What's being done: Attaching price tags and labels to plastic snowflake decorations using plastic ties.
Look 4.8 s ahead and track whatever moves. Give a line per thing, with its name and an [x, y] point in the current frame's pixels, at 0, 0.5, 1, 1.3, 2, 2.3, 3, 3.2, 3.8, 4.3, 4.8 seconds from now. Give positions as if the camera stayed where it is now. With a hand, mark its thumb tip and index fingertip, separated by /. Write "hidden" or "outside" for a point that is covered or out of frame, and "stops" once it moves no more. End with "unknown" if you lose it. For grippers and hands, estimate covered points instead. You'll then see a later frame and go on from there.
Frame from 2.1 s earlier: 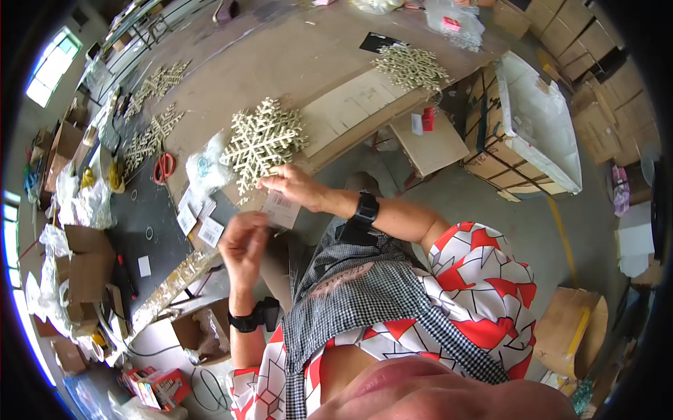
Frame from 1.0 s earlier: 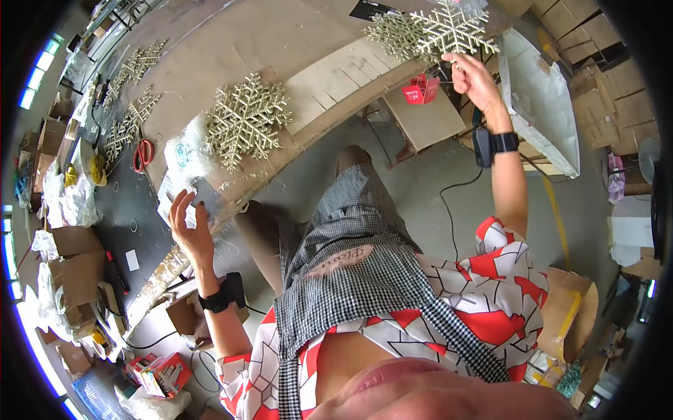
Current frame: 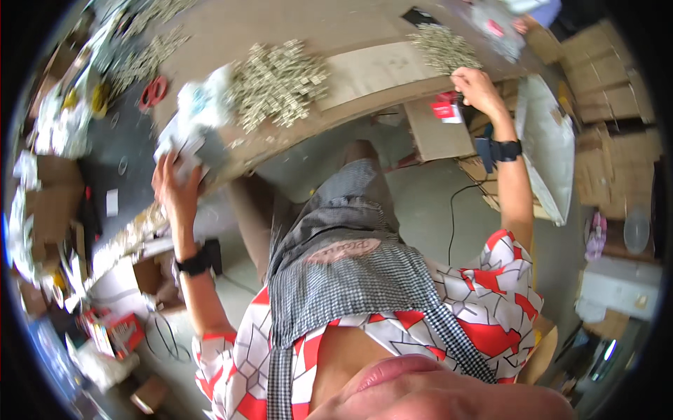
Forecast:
gold plastic snowflake: [445, 48] [480, 68] stops
red and white price tag: hidden hidden hidden [186, 136] [196, 144] [192, 146] [181, 155] [181, 152] [193, 146] [256, 137] [274, 159]
thin clear plastic tie: hidden hidden hidden hidden hidden hidden hidden hidden [257, 115] [239, 123] [280, 124]
clear bag of plastic ties: [206, 102] [206, 102] [220, 98] [203, 87] [218, 78] [222, 78] [220, 81] [216, 77] [213, 89] stops
left hand: [195, 171]/[174, 152] [199, 161]/[182, 144] [219, 171]/[202, 154] [221, 168]/[205, 152] [203, 159]/[183, 138] [194, 149]/[184, 137] [174, 156]/[178, 154] [175, 157]/[179, 155] [185, 150]/[188, 151] [246, 137]/[240, 140] [257, 159]/[270, 163]
right hand: [453, 77]/[455, 81] [331, 47]/[333, 48] [255, 96]/[261, 86] [232, 87]/[246, 78] [255, 74]/[261, 73] [255, 66]/[260, 68] [248, 62]/[246, 67] [244, 61]/[242, 67] [259, 100]/[255, 110] [257, 111]/[240, 116] [288, 124]/[281, 118]

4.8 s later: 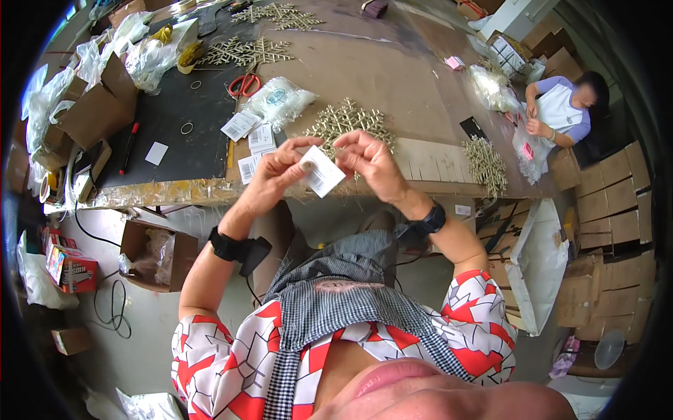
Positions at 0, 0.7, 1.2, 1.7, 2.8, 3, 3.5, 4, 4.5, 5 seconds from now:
red and white price tag: [321, 171] [356, 216] [334, 177] [333, 179] [338, 233] [349, 228] [382, 217] [371, 213] [385, 207] [364, 184]
thin clear plastic tie: [334, 150] [334, 178] [377, 194] [342, 207] [341, 217] [349, 220] [378, 222] [367, 217] [387, 204] [351, 192]
left hand: [309, 165]/[313, 174] [350, 200]/[345, 213] [322, 175]/[328, 173] [319, 183]/[331, 169] [335, 224]/[340, 216] [340, 224]/[345, 218] [357, 188]/[363, 178] [325, 192]/[335, 184] [329, 194]/[325, 205] [337, 198]/[337, 194]
right hand: [341, 152]/[336, 146] [348, 180]/[333, 180] [395, 161]/[385, 165] [344, 183]/[338, 180] [349, 216]/[339, 209] [356, 218]/[347, 211] [382, 224]/[378, 231] [372, 217]/[368, 225] [392, 204]/[392, 207] [364, 195]/[370, 199]

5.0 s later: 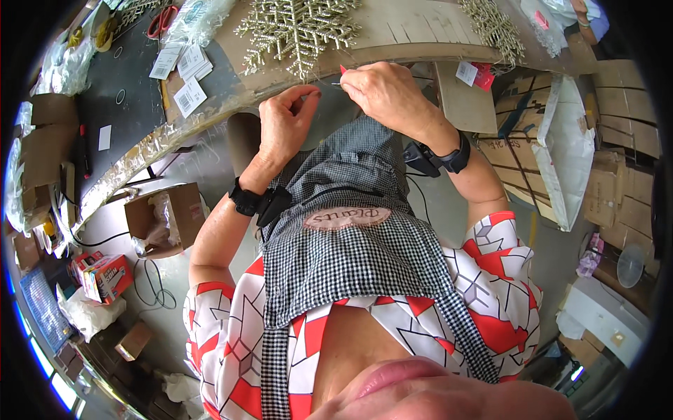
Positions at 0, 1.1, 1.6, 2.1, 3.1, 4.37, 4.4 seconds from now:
red and white price tag: [344, 70] [334, 93] [316, 101] [322, 103] hidden hidden hidden
thin clear plastic tie: [329, 84] [318, 95] [302, 79] [303, 82] [289, 78] [297, 69] [298, 69]
left hand: [313, 97]/[313, 91] [319, 104]/[319, 93] [294, 87]/[300, 82] [281, 70]/[292, 75] [285, 83]/[280, 47] [290, 69]/[289, 24] [292, 68]/[291, 24]
right hand: [348, 85]/[357, 88] [336, 91]/[326, 94] [313, 89]/[308, 93] [324, 83]/[311, 79] [304, 73]/[296, 72] [308, 70]/[305, 68] [309, 70]/[306, 68]

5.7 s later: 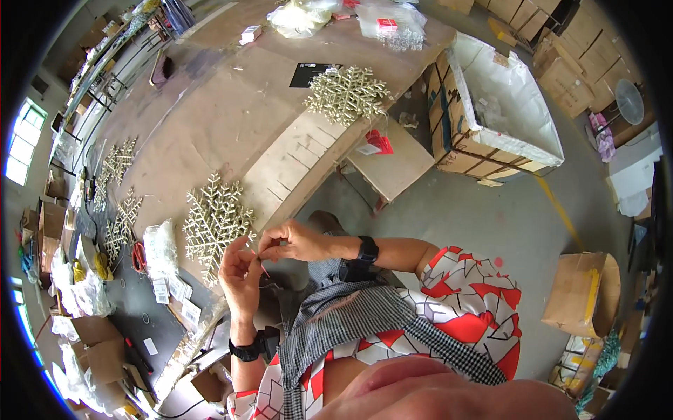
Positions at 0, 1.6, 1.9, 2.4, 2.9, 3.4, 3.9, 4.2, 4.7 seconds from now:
gold plastic snowflake: [218, 225] [207, 221] [211, 221] [221, 222] [258, 211] [324, 108] [353, 86] stops
red and white price tag: hidden [244, 228] [267, 241] [308, 220] [316, 227] [337, 170] [370, 146] [371, 145] [363, 124]
left hand: [256, 260]/[247, 239] [284, 275]/[290, 266] [282, 276]/[281, 270] [252, 313]/[252, 311] [267, 328]/[268, 327] [228, 350]/[222, 338] [220, 360]/[214, 351] [227, 348]/[223, 340] [224, 347]/[219, 339]
right hand: [265, 258]/[264, 255] [230, 221]/[229, 230] [227, 214]/[229, 226] [256, 208]/[259, 220] [292, 182]/[298, 194] [350, 116]/[344, 128] [375, 88]/[368, 95] stops

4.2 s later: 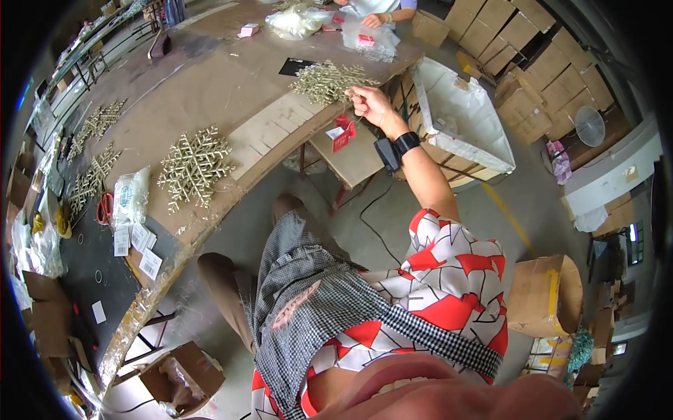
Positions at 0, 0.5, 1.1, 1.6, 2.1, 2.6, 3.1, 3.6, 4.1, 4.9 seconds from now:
gold plastic snowflake: [334, 82] [334, 79] [324, 82] [313, 80] [317, 81] [324, 76] [320, 76] [322, 78] [333, 102] [312, 101]
red and white price tag: [344, 134] [338, 115] [356, 132] [339, 129] [348, 132] [355, 119] [347, 126] [351, 131] [347, 133] [337, 139]
left hand: [185, 335]/[180, 327] [181, 334]/[175, 326] [176, 337]/[171, 329] [176, 344]/[169, 335] [185, 357]/[178, 348] [182, 353]/[174, 345] [172, 350]/[163, 342] [167, 362]/[157, 354] [82, 384]/[67, 369] [153, 278]/[145, 273]
right hand: [354, 86]/[347, 92] [355, 83]/[349, 89] [346, 85]/[348, 89] [344, 84]/[352, 90] [362, 80]/[362, 82] [356, 90]/[372, 83] [341, 96]/[355, 81] [342, 102]/[356, 83] [343, 92]/[352, 90] [333, 83]/[333, 71]

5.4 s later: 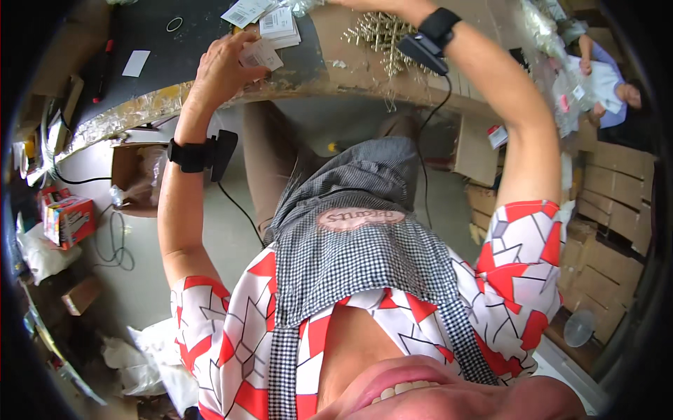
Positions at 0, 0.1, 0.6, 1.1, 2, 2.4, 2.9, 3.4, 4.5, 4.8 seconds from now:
red and white price tag: [261, 56] [263, 54] [244, 60] [351, 79] [377, 100] [374, 105] [369, 104] [361, 127] [374, 162] [396, 167]
thin clear plastic tie: hidden hidden [369, 2] [375, 26] [390, 103] [384, 108] [370, 131] [348, 146] [369, 126] [375, 134]
left hand: [262, 68]/[256, 37] [262, 65]/[255, 44] [237, 60]/[243, 70] [338, 79]/[351, 86] [362, 107]/[381, 85] [359, 115]/[379, 90] [339, 116]/[369, 94] [342, 147]/[346, 137] [359, 129]/[367, 123] [368, 129]/[372, 121]
right hand: outside outside [382, 5]/[383, 5] [358, 87]/[343, 85] [400, 104]/[390, 100] [394, 109]/[386, 108] [388, 110]/[378, 113] [357, 150]/[353, 149] [381, 135]/[369, 121] [381, 142]/[372, 141]

